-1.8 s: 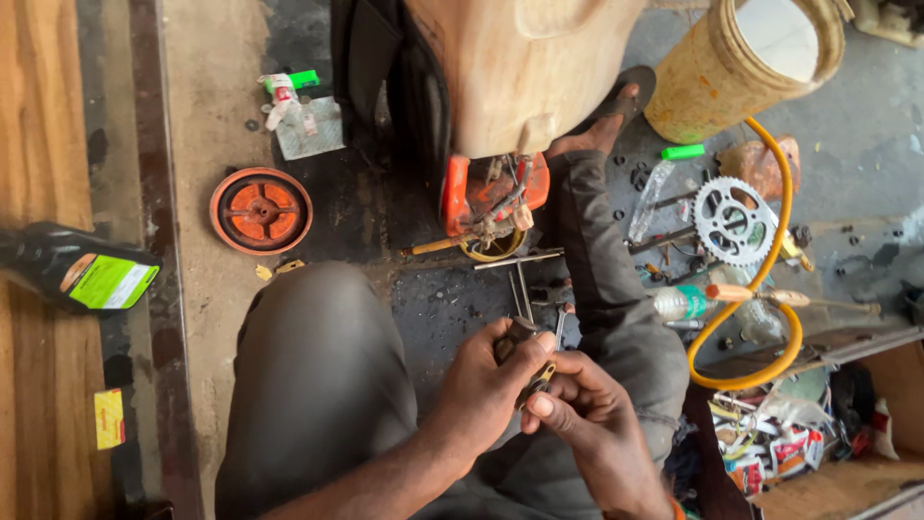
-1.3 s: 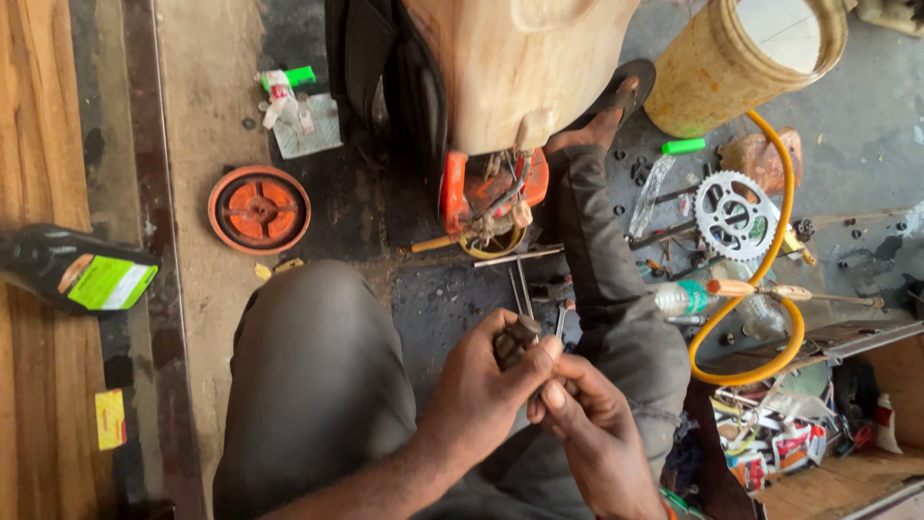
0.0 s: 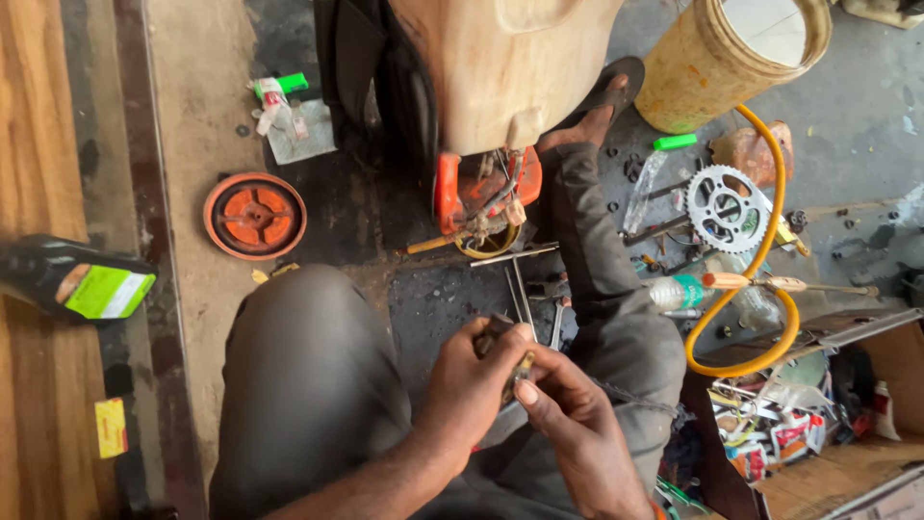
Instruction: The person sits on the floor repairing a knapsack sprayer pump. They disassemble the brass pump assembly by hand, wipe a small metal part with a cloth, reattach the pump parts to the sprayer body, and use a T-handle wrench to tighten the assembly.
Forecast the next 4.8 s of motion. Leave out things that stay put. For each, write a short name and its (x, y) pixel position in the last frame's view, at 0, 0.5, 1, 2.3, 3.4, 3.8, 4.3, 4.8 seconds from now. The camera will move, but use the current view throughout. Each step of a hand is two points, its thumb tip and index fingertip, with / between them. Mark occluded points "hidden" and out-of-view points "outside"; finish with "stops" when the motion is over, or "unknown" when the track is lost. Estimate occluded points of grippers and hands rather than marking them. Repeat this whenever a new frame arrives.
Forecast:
brass pump valve body: (505, 355) (505, 386) (489, 395) (499, 376) (499, 389) (497, 370) (520, 339) (534, 345)
left hand: (527, 335)/(523, 358) (501, 314)/(502, 363) (486, 325)/(499, 369) (483, 313)/(493, 358) (489, 318)/(496, 364) (487, 306)/(496, 353) (484, 304)/(533, 331) (511, 317)/(529, 327)
right hand: (524, 388)/(512, 355) (516, 409)/(505, 370) (500, 423)/(494, 382) (497, 403)/(493, 366) (508, 399)/(499, 374) (549, 367)/(530, 354) (506, 381)/(557, 325) (516, 387)/(565, 329)

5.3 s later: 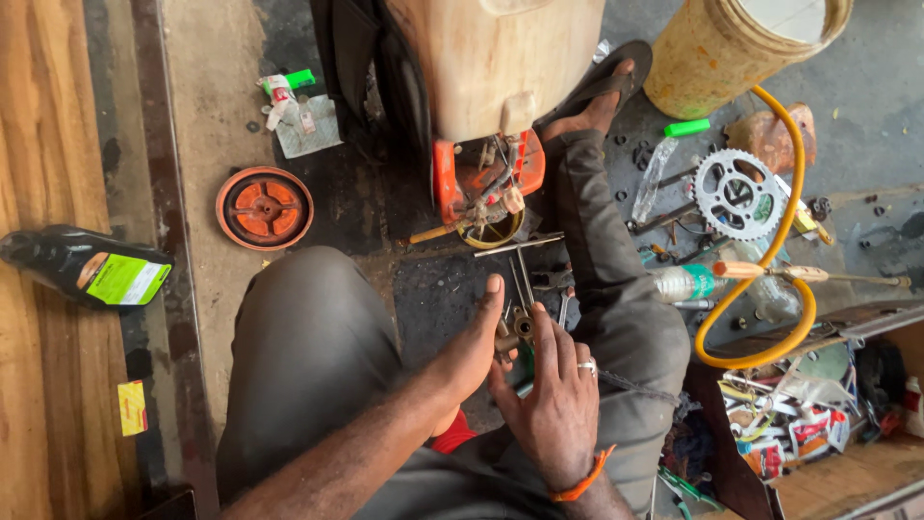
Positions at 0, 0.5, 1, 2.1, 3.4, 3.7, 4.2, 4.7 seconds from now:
brass pump valve body: (513, 331) (534, 331) (539, 319) (540, 329) (495, 326) (495, 339) stops
small black rubber seal: hidden hidden hidden hidden (511, 328) (523, 335) (542, 347) (514, 347)
left hand: (491, 281)/(525, 331) (516, 297)/(518, 333) (544, 320)/(544, 294) (553, 331)/(543, 268) (451, 263)/(531, 298) (456, 264)/(517, 332) (457, 273)/(515, 330) (465, 276)/(516, 333)
right hand: (495, 368)/(543, 305) (522, 346)/(535, 311) (545, 350)/(539, 315) (567, 330)/(532, 330) (484, 390)/(536, 308) (583, 347)/(564, 333) (544, 372)/(540, 334) (519, 369)/(522, 333)

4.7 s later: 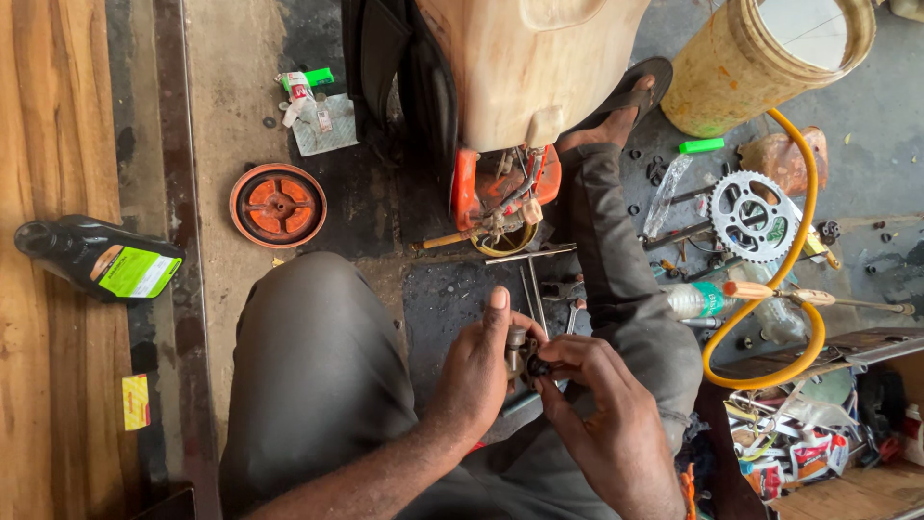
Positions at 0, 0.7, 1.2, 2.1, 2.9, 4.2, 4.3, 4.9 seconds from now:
brass pump valve body: (520, 352) (523, 354) (522, 360) (518, 410) (465, 276) (466, 241) stops
short yellow hose with brass fittings: (455, 238) (455, 238) (455, 238) (455, 238) (465, 230) (422, 229) (420, 229) (428, 236)
left hand: (493, 293)/(538, 352) (499, 290)/(543, 353) (503, 297)/(537, 359) (506, 325)/(537, 392) (433, 250)/(479, 263) (422, 202)/(468, 218) stops
right hand: (543, 388)/(548, 353) (541, 390)/(548, 358) (534, 397)/(538, 369) (520, 422)/(499, 378) (527, 179)/(519, 203) (558, 245)/(560, 250) (531, 274)/(534, 274) (476, 295)/(476, 289)

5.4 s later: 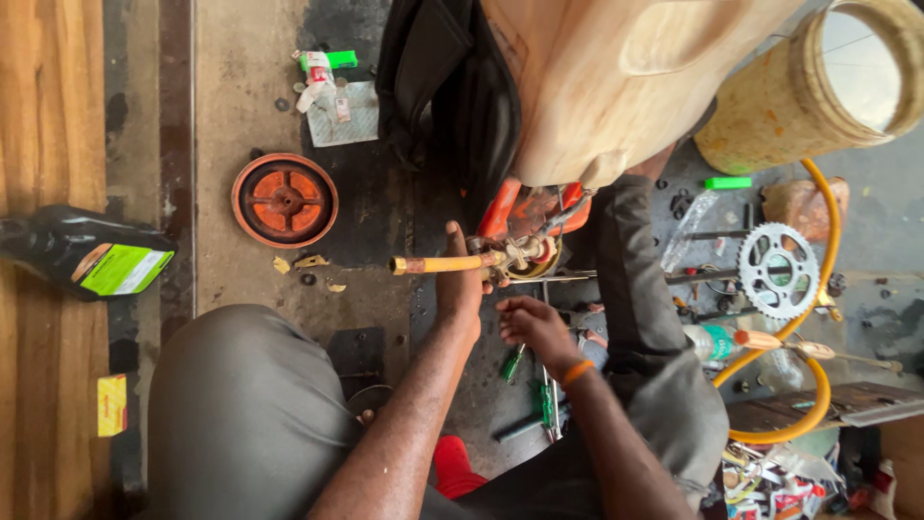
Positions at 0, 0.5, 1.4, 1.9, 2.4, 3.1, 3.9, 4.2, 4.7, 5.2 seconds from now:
brass pump valve body: (492, 274) (494, 271) (501, 272) (502, 277) hidden hidden (488, 287) (483, 274) (482, 265) (480, 256)
short yellow hose with brass fittings: (455, 263) (459, 250) (463, 257) (471, 263) (463, 263) (459, 264) (445, 282) (447, 274) (447, 272) (442, 260)
left hand: (450, 225)/(494, 246) (449, 224)/(492, 246) (451, 225)/(497, 244) (453, 221)/(497, 249) (456, 191)/(504, 223) (447, 176)/(502, 217) (444, 216)/(493, 249) (437, 216)/(496, 250) (462, 204)/(477, 221) (441, 204)/(487, 236)
right hand: (507, 308)/(492, 303) (551, 304)/(541, 294) (517, 279)/(530, 270) (512, 283)/(522, 274) (515, 262)/(519, 253) (797, 78)/(682, 22) (526, 352)/(530, 266) outside (530, 321)/(514, 318) (505, 225)/(496, 218)

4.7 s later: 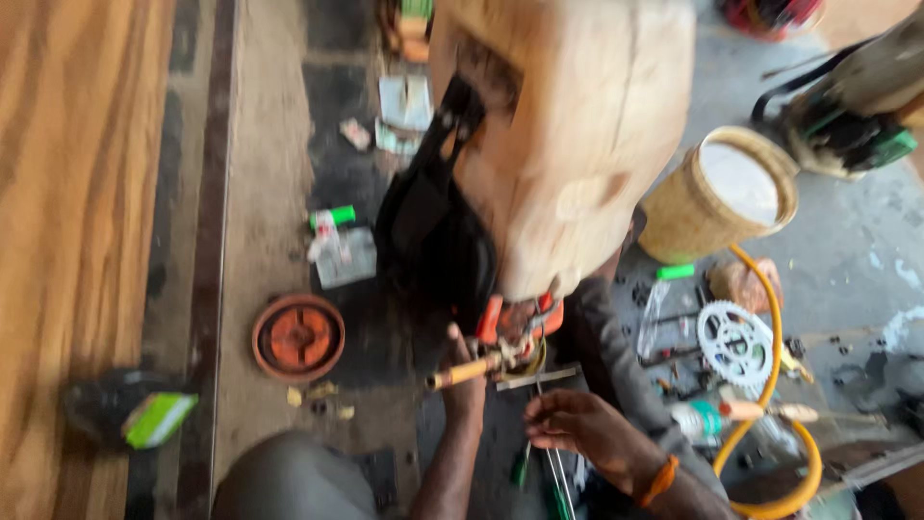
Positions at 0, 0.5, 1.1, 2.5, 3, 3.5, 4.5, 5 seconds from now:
brass pump valve body: (494, 362) (491, 355) (491, 350) (474, 374) (513, 386) (562, 403) (471, 367) (504, 367)
short yellow hose with brass fittings: (469, 370) (466, 363) (469, 368) (460, 367) (502, 380) (556, 398) (445, 360) (472, 361)
left hand: (473, 314)/(485, 326) (455, 317)/(494, 338) (474, 319)/(466, 319) (488, 328)/(505, 328) unknown
right hand: (542, 401)/(529, 401) (509, 327)/(501, 322) (493, 328)/(489, 325) outside outside outside outside unknown

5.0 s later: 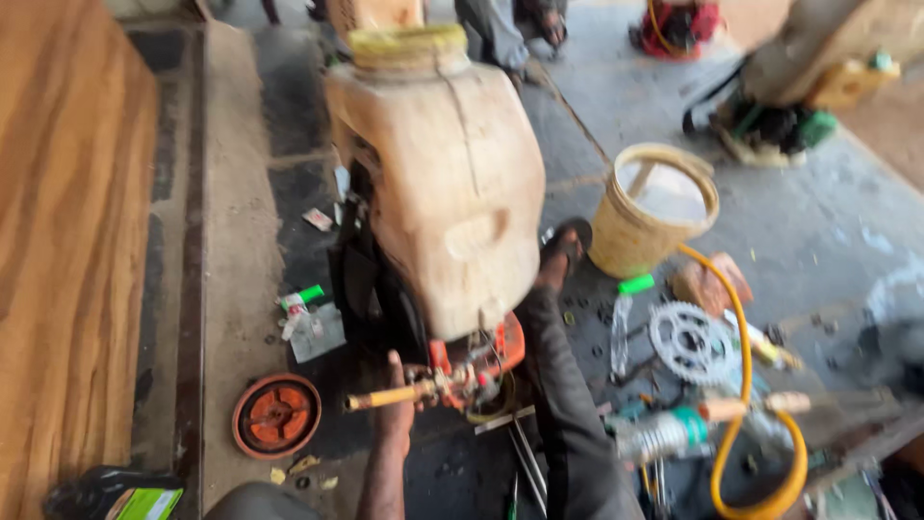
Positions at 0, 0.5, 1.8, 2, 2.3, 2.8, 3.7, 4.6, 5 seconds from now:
brass pump valve body: (426, 396) hidden (420, 408) (409, 407) (410, 410) (419, 403) (440, 403) (441, 412) (444, 410)
short yellow hose with brass fittings: (394, 396) (387, 404) (360, 413) (372, 408) (370, 413) (365, 416) (390, 413) (396, 410) (397, 409)
long green and yellow screwdriver: (651, 491) (651, 491) (651, 491) (651, 491) (651, 491) (655, 502) (647, 462) (461, 494) (449, 505)
left hand: (392, 343)/(432, 364) (390, 346)/(430, 369) (381, 355)/(408, 366) (381, 354)/(405, 380) (386, 358)/(406, 380) (395, 352)/(419, 377) (402, 360)/(432, 377) (409, 361)/(441, 389) (410, 362)/(439, 391)

